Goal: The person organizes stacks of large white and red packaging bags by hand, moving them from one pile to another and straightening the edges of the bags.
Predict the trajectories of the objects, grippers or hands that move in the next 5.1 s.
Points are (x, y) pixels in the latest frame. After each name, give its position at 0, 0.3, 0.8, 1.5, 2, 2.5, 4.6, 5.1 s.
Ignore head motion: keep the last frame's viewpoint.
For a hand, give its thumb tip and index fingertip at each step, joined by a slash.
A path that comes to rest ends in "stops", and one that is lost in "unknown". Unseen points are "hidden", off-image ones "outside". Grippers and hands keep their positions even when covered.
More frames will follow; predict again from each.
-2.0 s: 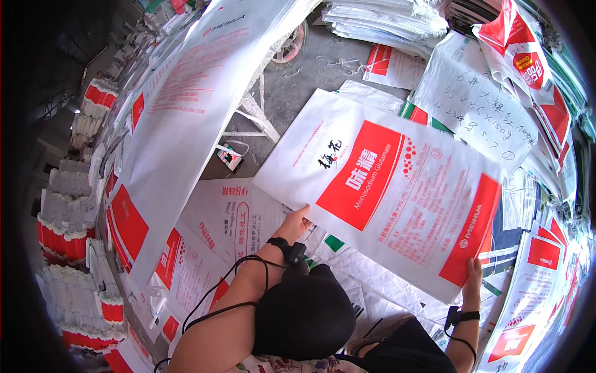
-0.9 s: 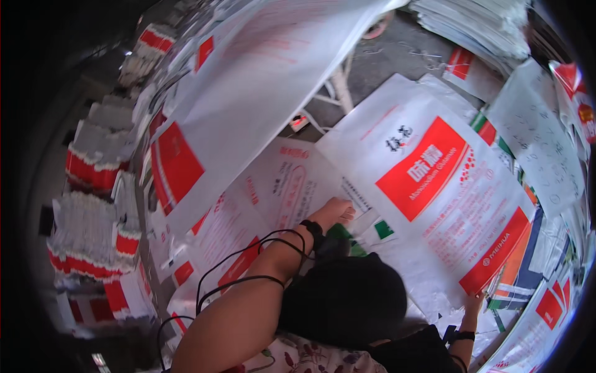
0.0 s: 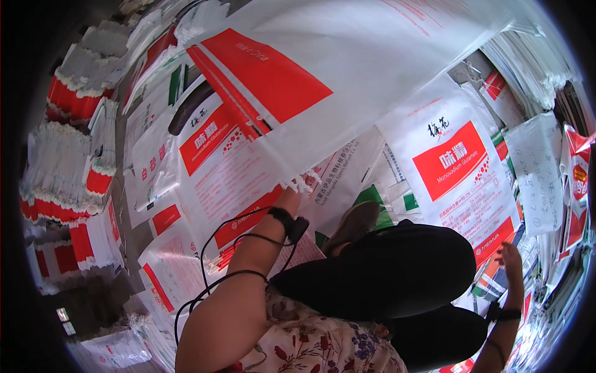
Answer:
white and red MSG bag: (228, 177) (228, 177) (228, 177) (228, 177) (228, 177) (228, 177) (222, 175) (219, 168)
left hand: (305, 171)/(306, 172) (345, 117)/(348, 117) (349, 77)/(350, 77) (365, 104)/(368, 103) (280, 191)/(276, 182) (282, 215)/(279, 197) (270, 215)/(269, 207) (256, 194)/(252, 193)
right hand: (504, 247)/(502, 242) (480, 209)/(480, 201) (444, 213)/(442, 210) (446, 220)/(442, 217) (458, 212)/(457, 206) (481, 237)/(480, 225) (474, 240)/(473, 228) (471, 240)/(470, 227)

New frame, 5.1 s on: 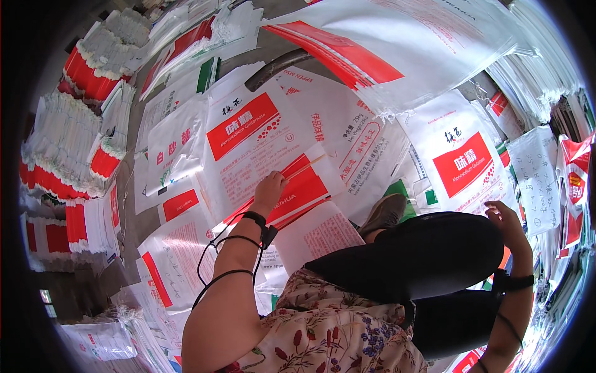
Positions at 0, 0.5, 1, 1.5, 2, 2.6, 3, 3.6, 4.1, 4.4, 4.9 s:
white and red MSG bag: (256, 149) (254, 143) (303, 141) (460, 184) (562, 145) (561, 242) (496, 248) (508, 198) (476, 185) (478, 179) (471, 176)
left hand: (287, 181)/(281, 180) (278, 167)/(278, 162) (368, 182)/(381, 168) (427, 196)/(416, 191) (417, 225)/(428, 143) (519, 130)/(512, 112) (476, 161)/(475, 152) (491, 124)/(500, 118) (409, 172)/(405, 173) (417, 175)/(414, 183) (407, 165)/(405, 173)
right hand: (490, 213)/(488, 204) (491, 215)/(488, 206) (477, 199)/(469, 175) (520, 214)/(523, 204) unknown

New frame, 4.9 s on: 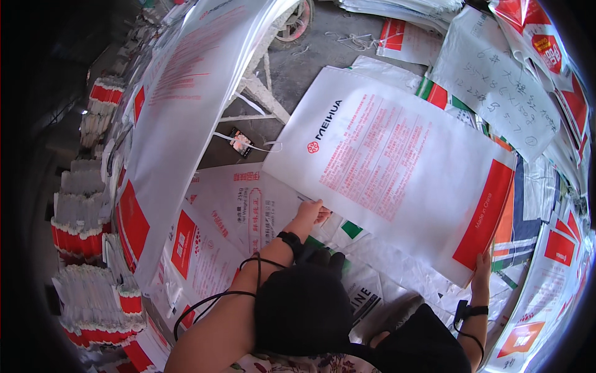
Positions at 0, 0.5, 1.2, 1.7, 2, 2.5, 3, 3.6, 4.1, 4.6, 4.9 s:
white and red MSG bag: (391, 170) (410, 170) (412, 172) (405, 166) (402, 169) (363, 170) stops
bunch of white and red bags: (172, 112) (172, 112) (172, 112) (172, 112) (172, 112) (172, 112) (172, 112) (152, 146) (143, 122) (150, 148) (152, 121)
left hand: (321, 198)/(326, 205) (314, 190)/(318, 202) (313, 191)/(316, 202) (311, 192)/(314, 203) (319, 195)/(322, 205) (300, 216)/(299, 215) (136, 256)/(143, 232) (151, 264)/(161, 236) (158, 261)/(168, 233) (151, 262)/(163, 234) (153, 263)/(165, 232)
right hand: (481, 252)/(480, 244) (481, 253)/(477, 250) (473, 255)/(469, 254) (472, 249)/(471, 250) (473, 252)/(477, 257) (491, 244)/(490, 252) (278, 180)/(273, 154) (175, 280)/(164, 241) (125, 207)/(98, 207) (162, 276)/(157, 258) (142, 220)/(137, 210)

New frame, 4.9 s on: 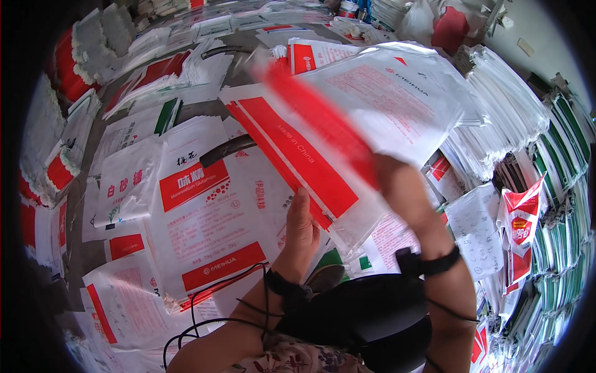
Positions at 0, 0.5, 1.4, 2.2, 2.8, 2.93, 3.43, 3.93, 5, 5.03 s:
bunch of white and red bags: (372, 112) (370, 116) (375, 106) (356, 121) (384, 113) (358, 123) (411, 83) (360, 129) stops
right hand: (381, 171)/(374, 160) (335, 212)/(334, 189) (383, 171)/(365, 147) (337, 201)/(336, 182) (360, 196)/(350, 177) (338, 208)/(332, 188) (463, 136)/(441, 101) (348, 212)/(336, 190) (344, 205)/(331, 181) (354, 198)/(338, 173)

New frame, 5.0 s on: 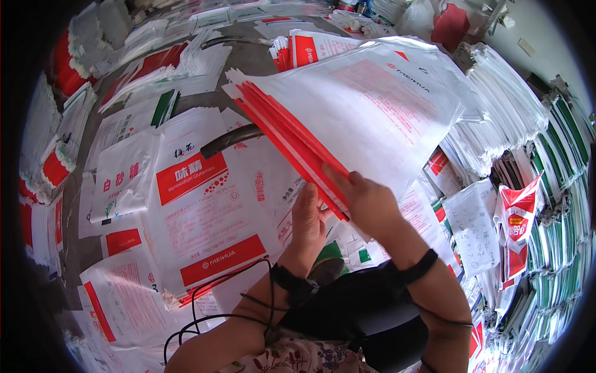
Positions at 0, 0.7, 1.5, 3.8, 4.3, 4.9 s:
bunch of white and red bags: (363, 117) (361, 118) (368, 118) (487, 266) (434, 291) (424, 275)
left hand: (312, 183)/(323, 173) (310, 187)/(318, 183) (331, 189)/(326, 184) (422, 207)/(411, 194) (385, 222)/(383, 214) (385, 233)/(379, 222)
right hand: (359, 190)/(343, 165) (346, 205)/(333, 182) (360, 205)/(341, 180) unknown

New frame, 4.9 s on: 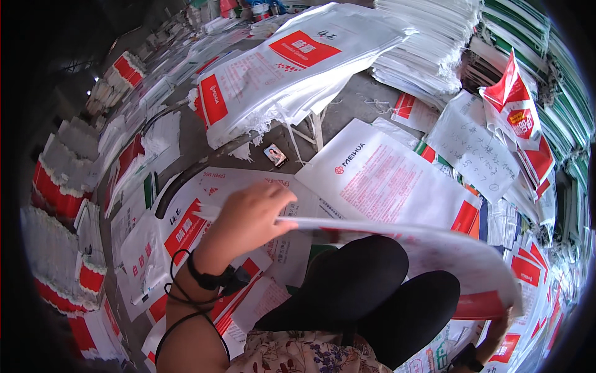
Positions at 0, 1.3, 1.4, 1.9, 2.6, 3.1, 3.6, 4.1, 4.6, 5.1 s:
bunch of white and red bags: (400, 235) (436, 237) (449, 246) (416, 234) (438, 243) (432, 243) (396, 233) (393, 230) (389, 230) (405, 232)
left hand: (295, 216)/(285, 208) (338, 220)/(340, 192) (389, 225)/(399, 188) (474, 298)/(478, 295) (476, 291)/(484, 285) (477, 293)/(485, 288) (485, 294)/(484, 291) (484, 295)/(486, 290) (483, 294)/(485, 290) (480, 292)/(481, 290)
right hand: (505, 302)/(507, 291) (476, 294)/(478, 287) (475, 295)/(477, 288) (471, 299)/(489, 281) (466, 323)/(483, 316) (465, 326)/(476, 320) (478, 319)/(486, 315) (482, 318)/(486, 316) (480, 316)/(486, 314) (470, 321)/(477, 318)

